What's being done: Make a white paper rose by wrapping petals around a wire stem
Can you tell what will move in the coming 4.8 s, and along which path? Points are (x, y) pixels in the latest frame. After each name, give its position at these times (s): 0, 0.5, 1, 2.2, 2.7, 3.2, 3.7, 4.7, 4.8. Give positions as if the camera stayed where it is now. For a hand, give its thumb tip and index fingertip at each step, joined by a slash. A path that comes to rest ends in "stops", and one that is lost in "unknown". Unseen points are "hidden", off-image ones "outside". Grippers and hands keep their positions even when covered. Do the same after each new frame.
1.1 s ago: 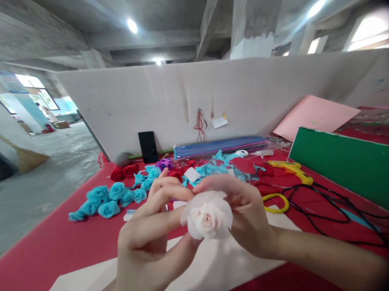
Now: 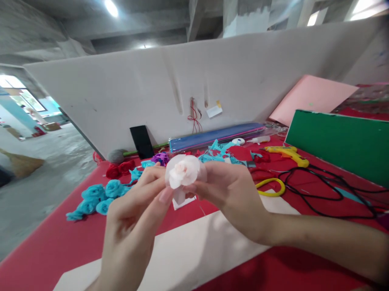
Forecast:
white paper rose on wire stem: (184, 173) (184, 176) (185, 187) (171, 187) (163, 194) (168, 196) (169, 199) (170, 192) (170, 192)
left hand: (166, 190)/(176, 174) (170, 196)/(178, 179) (179, 202)/(183, 186) (178, 189)/(165, 156) (174, 194)/(170, 163) (171, 200)/(185, 194) (175, 200)/(182, 201) (182, 193)/(182, 179) (182, 193)/(183, 176)
right hand: (182, 189)/(194, 195) (181, 193)/(188, 199) (179, 214)/(189, 212) (179, 204)/(178, 221) (178, 215)/(184, 220) (191, 201)/(194, 214) (193, 205)/(188, 211) (191, 201)/(190, 201) (191, 201)/(189, 198)

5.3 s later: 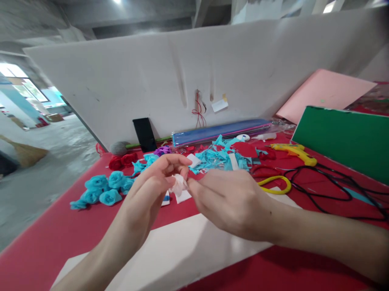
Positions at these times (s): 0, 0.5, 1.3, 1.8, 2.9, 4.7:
white paper rose on wire stem: (178, 184) (185, 164) (197, 147) (197, 147) (212, 173) (203, 194)
left hand: (178, 176)/(189, 166) (169, 163)/(185, 156) (189, 169)/(185, 170) (197, 180)/(199, 172) (168, 161)/(174, 155) (184, 186)/(188, 201)
right hand: (199, 191)/(193, 188) (202, 169)/(197, 181) (197, 159)/(191, 176) (194, 164)/(195, 178) (213, 163)/(192, 167) (194, 188)/(184, 197)

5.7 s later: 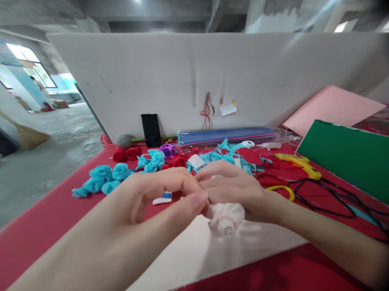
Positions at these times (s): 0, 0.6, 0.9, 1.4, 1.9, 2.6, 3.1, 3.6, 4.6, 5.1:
white paper rose on wire stem: (226, 218) (222, 222) (219, 220) (217, 214) (215, 213) (225, 190) (218, 194) (215, 200) (217, 183) (217, 172)
left hand: (205, 191)/(203, 215) (216, 210)/(215, 224) (216, 207)/(219, 218) (214, 199)/(219, 210) (210, 202)/(221, 216) (180, 164)/(189, 160) (203, 179)/(218, 185) (213, 187)/(224, 185) (188, 170)/(198, 169) (206, 179)/(208, 178)
right hand: (212, 192)/(198, 204) (210, 199)/(198, 197) (212, 197)/(200, 198) (212, 191)/(201, 199) (211, 188)/(195, 198) (215, 182)/(196, 185) (214, 185)/(197, 191) (210, 189)/(199, 198) (216, 181)/(200, 189) (214, 181)/(208, 201)

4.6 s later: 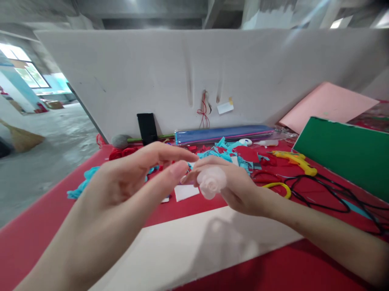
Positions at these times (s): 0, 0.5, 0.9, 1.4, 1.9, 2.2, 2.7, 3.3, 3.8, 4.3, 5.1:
white paper rose on wire stem: (211, 182) (210, 171) (206, 161) (204, 160) (200, 158) (200, 160) (199, 164) (196, 169) (196, 169) (193, 169) (197, 172)
left hand: (180, 170)/(191, 168) (198, 179)/(201, 178) (201, 173)/(203, 174) (202, 171)/(201, 182) (201, 166)/(202, 175) (201, 169)/(200, 176) (208, 173)/(206, 172) (218, 181)/(213, 176) (201, 169)/(201, 180) unknown
right hand: (210, 180)/(194, 189) (208, 180)/(202, 200) (201, 178)/(189, 197) (204, 179)/(197, 200) (201, 173)/(192, 190) (201, 177)/(195, 188) (211, 177)/(199, 190) (209, 187)/(200, 199) (207, 187)/(197, 200) (206, 188)/(197, 201) (204, 191)/(206, 211)

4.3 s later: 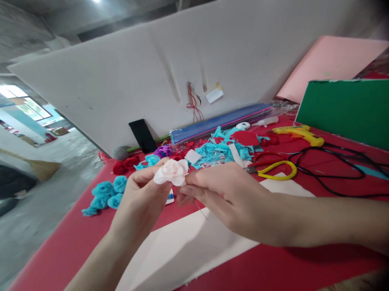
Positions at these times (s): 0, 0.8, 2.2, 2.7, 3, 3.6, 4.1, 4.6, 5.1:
white paper rose on wire stem: (171, 173) (171, 177) (167, 180) (167, 184) (169, 182) (174, 176) (190, 189) (183, 191) (185, 160)
right hand: (186, 190)/(183, 203) (183, 194)/(191, 213) (182, 197)/(177, 216) (187, 201)/(189, 215) (192, 197)/(188, 201) (196, 190)/(196, 201) (192, 184)/(183, 197) (189, 192)/(182, 203) (187, 172)/(179, 186)

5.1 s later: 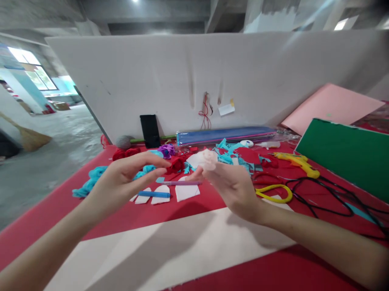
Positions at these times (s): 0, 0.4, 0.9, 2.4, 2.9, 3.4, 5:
white paper rose on wire stem: (205, 161) (185, 174) (166, 180) (165, 180) stops
left hand: (163, 175)/(170, 168) (141, 205)/(144, 200) (157, 204)/(159, 200) (158, 201)/(159, 197) (158, 198)/(157, 195) (159, 204)/(160, 198) (154, 208)/(156, 201)
right hand: (205, 172)/(195, 183) (186, 185)/(185, 200) (165, 187)/(165, 191) (162, 188)/(162, 189) (162, 189)/(161, 190) stops

